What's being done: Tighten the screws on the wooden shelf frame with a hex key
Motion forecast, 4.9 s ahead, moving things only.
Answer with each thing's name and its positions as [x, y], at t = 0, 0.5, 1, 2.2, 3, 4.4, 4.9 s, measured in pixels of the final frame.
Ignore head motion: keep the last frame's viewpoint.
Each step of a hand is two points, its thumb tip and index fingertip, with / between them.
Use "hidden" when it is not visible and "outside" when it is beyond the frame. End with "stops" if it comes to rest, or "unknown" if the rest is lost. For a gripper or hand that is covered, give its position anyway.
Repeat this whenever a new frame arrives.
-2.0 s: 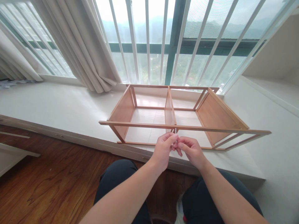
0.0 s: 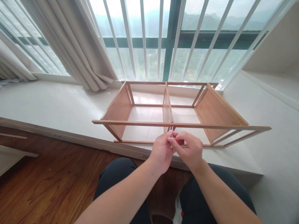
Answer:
left hand: [174, 131]/[176, 135] [174, 131]/[176, 135] [174, 130]/[176, 136] [173, 130]/[177, 135] [175, 131]/[176, 135] [170, 130]/[173, 135] [168, 129]/[174, 138]

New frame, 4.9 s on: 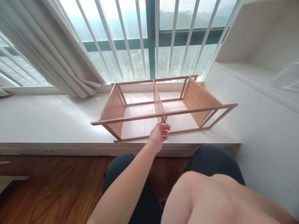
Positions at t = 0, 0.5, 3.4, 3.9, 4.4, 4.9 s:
left hand: [161, 121]/[167, 127] [163, 122]/[167, 128] [173, 122]/[168, 128] [170, 121]/[170, 128] [162, 121]/[169, 125] [203, 148]/[191, 140]

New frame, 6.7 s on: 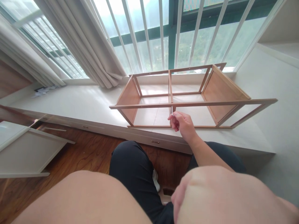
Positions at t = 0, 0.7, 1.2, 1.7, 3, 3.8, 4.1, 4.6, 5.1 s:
right hand: [174, 113]/[169, 120] [173, 112]/[169, 120] [173, 113]/[169, 122] [172, 114]/[170, 124] [172, 116]/[171, 121] [166, 117]/[171, 120] [167, 116]/[171, 120] [169, 115]/[172, 120] [170, 115]/[172, 122]

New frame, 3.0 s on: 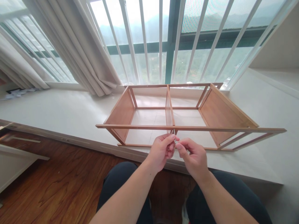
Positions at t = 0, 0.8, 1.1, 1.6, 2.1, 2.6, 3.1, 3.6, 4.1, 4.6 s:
right hand: [177, 144]/[176, 149] [170, 143]/[175, 148] [171, 143]/[175, 147] [174, 142]/[176, 147] [174, 142]/[176, 149] [175, 142]/[176, 151] [176, 141]/[177, 146] [177, 141]/[178, 147] stops

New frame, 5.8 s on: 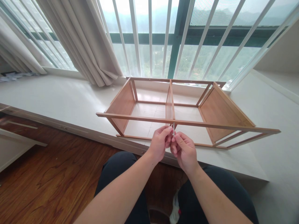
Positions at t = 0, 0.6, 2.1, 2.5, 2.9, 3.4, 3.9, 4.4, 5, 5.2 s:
right hand: [176, 134]/[173, 142] [176, 133]/[173, 142] [175, 139]/[176, 142] [172, 139]/[175, 143] [171, 138]/[174, 142] [170, 137]/[173, 140] [168, 137]/[173, 139] [169, 136]/[175, 136] stops

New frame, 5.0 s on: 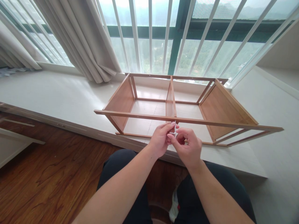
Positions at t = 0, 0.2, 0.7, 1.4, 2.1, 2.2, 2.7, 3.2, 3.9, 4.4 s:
right hand: [170, 136]/[176, 135] [170, 135]/[176, 133] [171, 134]/[176, 133] [174, 134]/[178, 133] [178, 132]/[178, 134] [179, 132]/[178, 134] [180, 133]/[178, 134] stops

